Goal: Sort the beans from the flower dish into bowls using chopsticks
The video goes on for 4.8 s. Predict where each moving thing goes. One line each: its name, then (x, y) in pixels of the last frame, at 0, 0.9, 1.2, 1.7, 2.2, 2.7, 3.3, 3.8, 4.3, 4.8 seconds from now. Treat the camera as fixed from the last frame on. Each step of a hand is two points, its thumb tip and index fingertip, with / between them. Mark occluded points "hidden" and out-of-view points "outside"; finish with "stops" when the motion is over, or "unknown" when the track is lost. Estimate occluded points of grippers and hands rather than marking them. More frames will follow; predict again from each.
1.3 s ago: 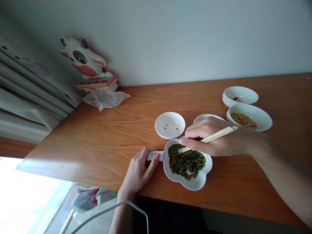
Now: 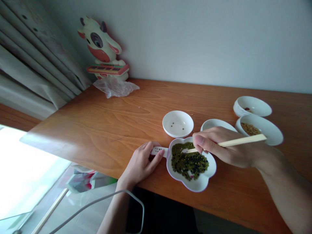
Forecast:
pair of wooden chopsticks: (223, 144) (221, 140) (227, 139) (221, 142) (220, 140) (218, 140) (220, 141) (219, 141) (248, 130) (245, 133)
right hand: (197, 142)/(206, 155) (194, 137)/(204, 153) (200, 133)/(206, 152) (197, 137)/(203, 152) (197, 135)/(203, 152) (196, 135)/(203, 152) (196, 137)/(202, 153) (195, 137)/(201, 153) (255, 111)/(224, 139) (245, 117)/(220, 142)

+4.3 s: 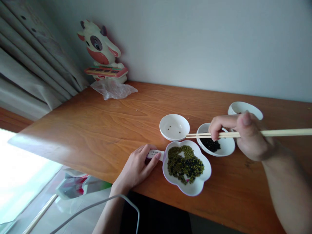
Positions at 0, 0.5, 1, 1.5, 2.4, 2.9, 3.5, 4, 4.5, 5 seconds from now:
pair of wooden chopsticks: (239, 135) (236, 137) (214, 146) (212, 146) (234, 137) (233, 141) (211, 145) (210, 145) (210, 146) (213, 145)
right hand: (245, 117)/(218, 143) (236, 122)/(214, 146) (190, 141)/(195, 157) (190, 141)/(193, 156) (240, 120)/(212, 144) (225, 128)/(211, 151) (191, 138)/(193, 157) (190, 136)/(192, 156) (190, 138)/(192, 158) (193, 137)/(194, 157)

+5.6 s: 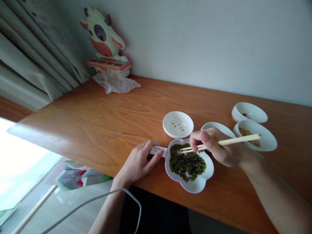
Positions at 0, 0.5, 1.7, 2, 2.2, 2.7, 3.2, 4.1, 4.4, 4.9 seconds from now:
pair of wooden chopsticks: (218, 144) (218, 144) (218, 143) (238, 141) (245, 135) (251, 139) (220, 144) stops
right hand: (201, 134)/(199, 155) (202, 134)/(201, 155) (201, 132)/(200, 155) (234, 126)/(212, 150) (251, 117)/(214, 138) (235, 124)/(218, 149) (197, 138)/(203, 155) (202, 136)/(205, 155) (198, 139)/(203, 155) (198, 139)/(202, 156)

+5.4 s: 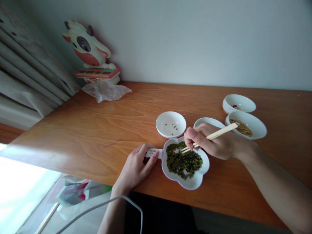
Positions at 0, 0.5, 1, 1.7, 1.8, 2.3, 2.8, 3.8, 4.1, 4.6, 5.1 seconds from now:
pair of wooden chopsticks: (209, 138) (232, 128) (229, 136) (210, 143) (210, 143) (210, 144) (208, 142) (234, 128) (234, 128) (231, 132) (207, 139)
right hand: (187, 135)/(194, 152) (223, 111)/(203, 136) (207, 130)/(201, 148) (185, 143)/(195, 153) (186, 142)/(195, 153) (185, 144)/(195, 154) (185, 141)/(193, 153) (222, 110)/(205, 134) (222, 111)/(205, 133) (206, 123)/(202, 147) (186, 134)/(191, 154)

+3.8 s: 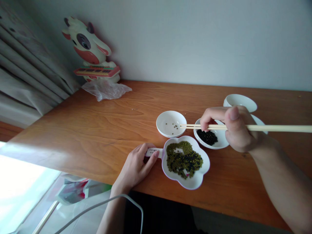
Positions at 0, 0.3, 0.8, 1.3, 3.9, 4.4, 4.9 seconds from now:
pair of wooden chopsticks: (236, 127) (237, 128) (234, 132) (208, 139) (267, 124) (267, 129) (268, 136)
right hand: (225, 110)/(206, 134) (225, 111)/(206, 133) (208, 123)/(203, 146) (188, 134)/(192, 154) outside/(231, 130) unknown

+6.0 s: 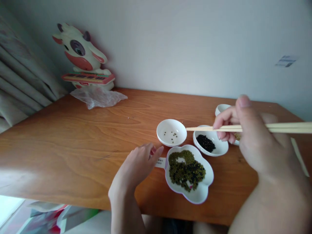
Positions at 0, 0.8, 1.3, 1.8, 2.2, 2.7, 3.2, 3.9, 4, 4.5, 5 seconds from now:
pair of wooden chopsticks: (253, 129) (248, 167) (242, 164) (234, 168) (233, 168) (231, 167) (233, 168) (231, 164) (231, 164) (232, 165) (229, 163)
left hand: (162, 148)/(155, 159) (171, 150)/(165, 160) stops
right hand: (241, 103)/(218, 135) (234, 141)/(217, 167) (240, 143)/(219, 169) (219, 148)/(212, 175) (215, 149)/(212, 171) (213, 148)/(212, 171) (219, 148)/(214, 172) (216, 144)/(211, 171) (217, 144)/(211, 171) (221, 143)/(211, 169) (216, 143)/(210, 168)

